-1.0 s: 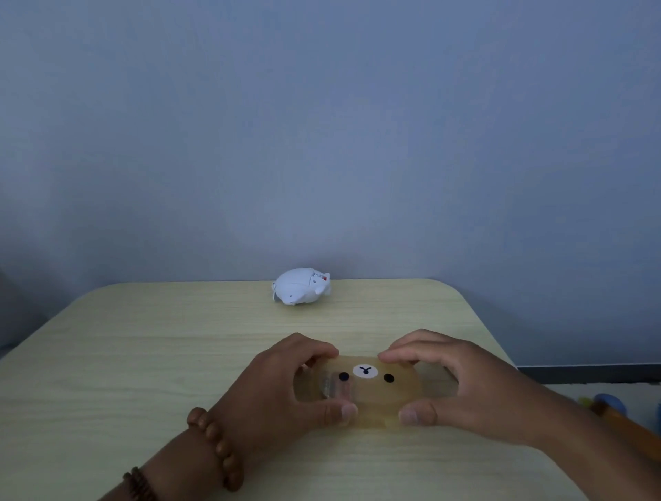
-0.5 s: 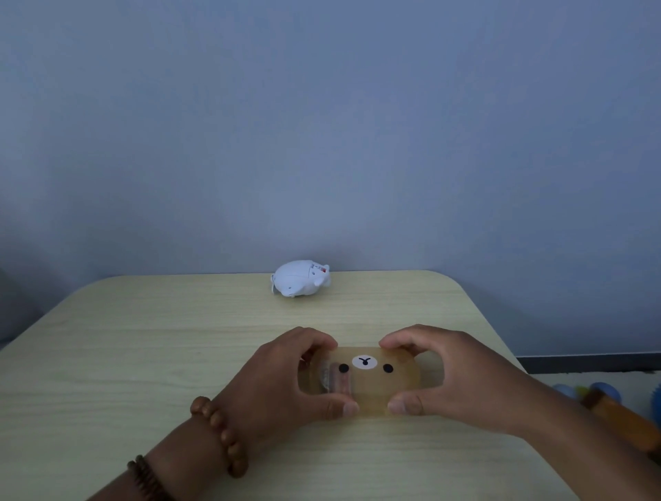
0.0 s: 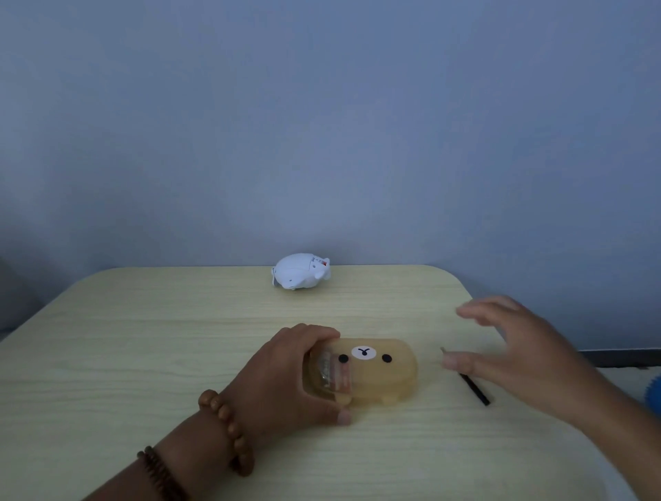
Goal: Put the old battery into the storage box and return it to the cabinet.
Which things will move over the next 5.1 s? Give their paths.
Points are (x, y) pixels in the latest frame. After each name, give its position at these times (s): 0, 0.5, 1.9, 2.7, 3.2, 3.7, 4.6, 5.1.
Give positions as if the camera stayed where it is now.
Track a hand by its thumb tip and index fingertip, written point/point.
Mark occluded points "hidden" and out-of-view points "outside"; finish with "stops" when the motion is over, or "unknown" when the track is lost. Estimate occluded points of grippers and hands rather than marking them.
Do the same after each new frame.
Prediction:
small black-handled screwdriver: (468, 380) (465, 365) hidden hidden hidden hidden hidden hidden
right hand: (452, 375)/(446, 311) (466, 374)/(481, 387) unknown

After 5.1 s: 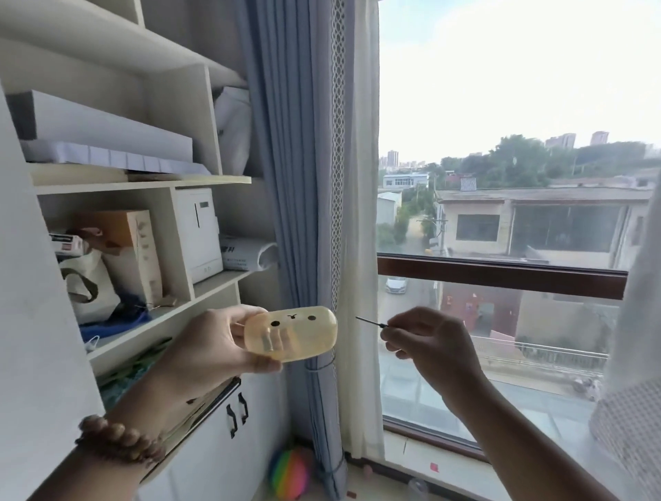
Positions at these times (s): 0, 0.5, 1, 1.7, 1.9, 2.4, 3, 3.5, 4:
translucent yellow bear-face storage box: (291, 334) (269, 265) (236, 257) (222, 261) (223, 262) (216, 272) (215, 276) stops
small black-handled screwdriver: (384, 326) (319, 264) (270, 253) (241, 259) (238, 259) (237, 263) (229, 273) stops
left hand: (281, 374)/(278, 321) (266, 286)/(260, 260) (242, 271)/(225, 253) (231, 271)/(211, 258) (229, 270)/(211, 256) (223, 281)/(203, 267) (221, 282)/(198, 269) (214, 286)/(195, 270) (215, 285)/(193, 268)
right hand: (387, 333)/(388, 330) (320, 269)/(319, 266) (271, 256)/(272, 254) (241, 263)/(243, 261) (239, 263)/(240, 260) (235, 268)/(239, 263) (228, 282)/(232, 276) stops

